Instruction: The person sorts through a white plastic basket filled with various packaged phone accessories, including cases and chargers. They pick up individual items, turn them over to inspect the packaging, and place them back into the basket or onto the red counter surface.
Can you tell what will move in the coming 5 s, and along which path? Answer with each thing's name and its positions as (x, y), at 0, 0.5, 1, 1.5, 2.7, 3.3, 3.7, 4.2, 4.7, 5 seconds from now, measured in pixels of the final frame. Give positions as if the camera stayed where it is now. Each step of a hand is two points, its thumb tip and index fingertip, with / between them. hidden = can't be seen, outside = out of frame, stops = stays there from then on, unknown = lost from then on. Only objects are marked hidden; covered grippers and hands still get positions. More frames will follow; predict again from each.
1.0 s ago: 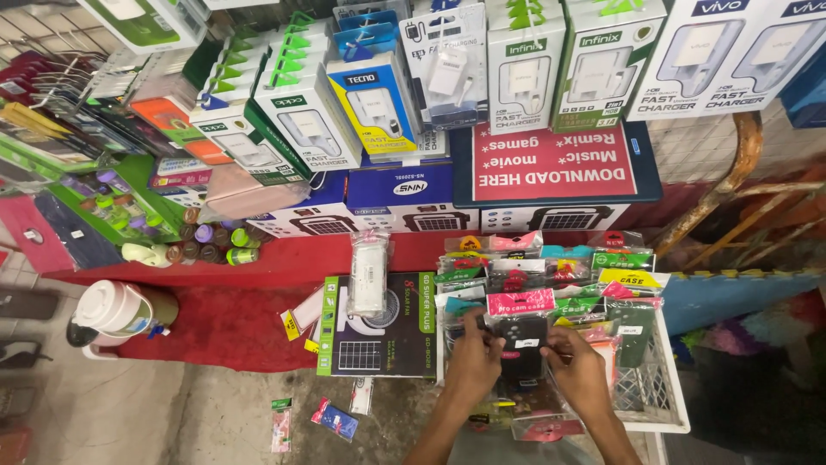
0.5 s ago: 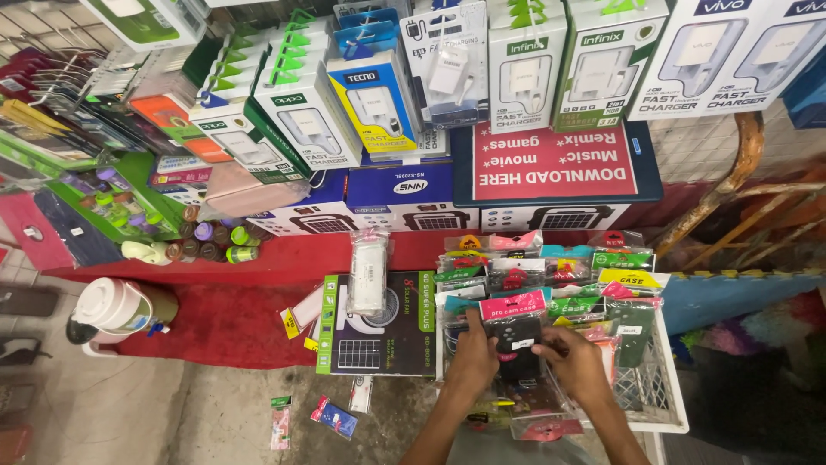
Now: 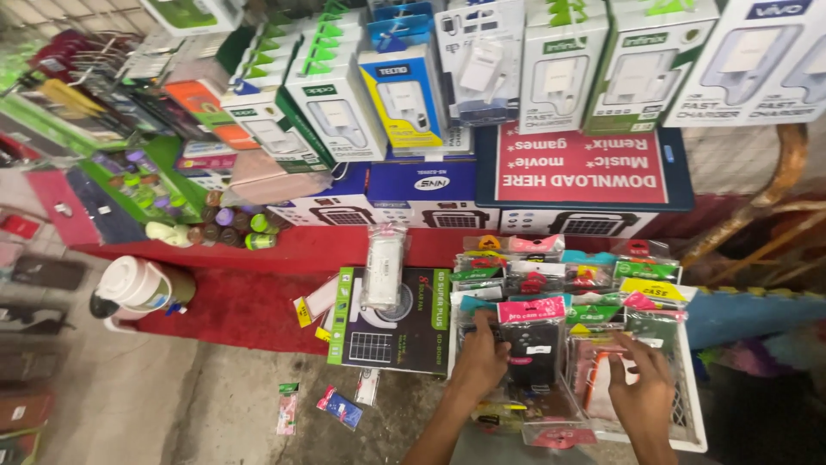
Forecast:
green phone case with white inside, in packet: (385, 267) (385, 267) (372, 275) (379, 289) (380, 318) (477, 319) (513, 332) (568, 330) (695, 359) (684, 366)
bunch of packaged cases with orange-rimmed case in front: (607, 381) (606, 382) (606, 382) (606, 382) (606, 382) (606, 382) (606, 382) (602, 380) (597, 378) (588, 374)
left hand: (505, 341)/(490, 316) (405, 322)/(404, 310) (357, 296)/(344, 287) (373, 305)/(353, 296) (367, 340)/(353, 323) (471, 360)/(471, 323) (501, 360)/(510, 342) (551, 356)/(543, 315) (631, 386)/(635, 354) (627, 436)/(634, 428)
right hand: (613, 357)/(618, 333) (414, 324)/(407, 314) (374, 295)/(376, 281) (379, 302)/(391, 292) (393, 345)/(398, 314) (480, 375)/(477, 334) (539, 362)/(552, 329) (600, 358)/(611, 331) (699, 373)/(717, 369) (694, 374)/(719, 368)

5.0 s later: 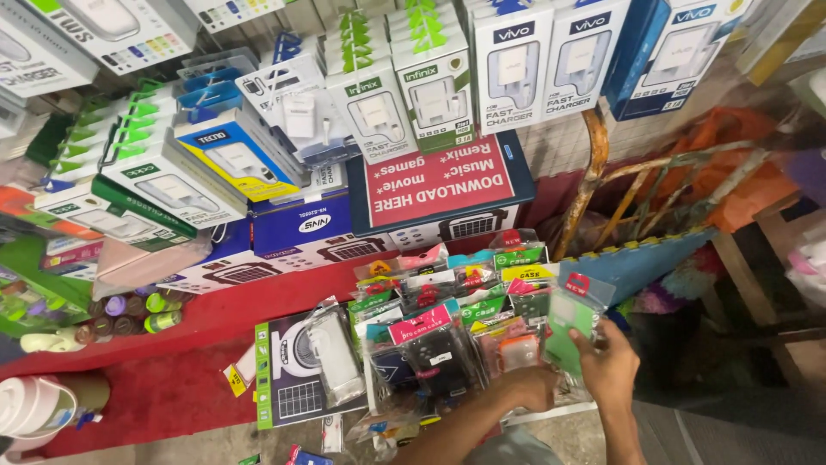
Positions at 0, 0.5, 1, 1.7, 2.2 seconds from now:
green phone case with white inside, in packet: (572, 325) (545, 327) (545, 320) (543, 324) (543, 327)
left hand: (547, 402)/(554, 393) (534, 391)/(531, 379) (545, 366)/(538, 331) (540, 377)/(545, 352) (537, 377)/(535, 344)
right hand: (574, 331)/(591, 319) (547, 333)/(562, 315) (553, 336)/(569, 318) (563, 342)/(566, 324) (568, 344)/(573, 335)

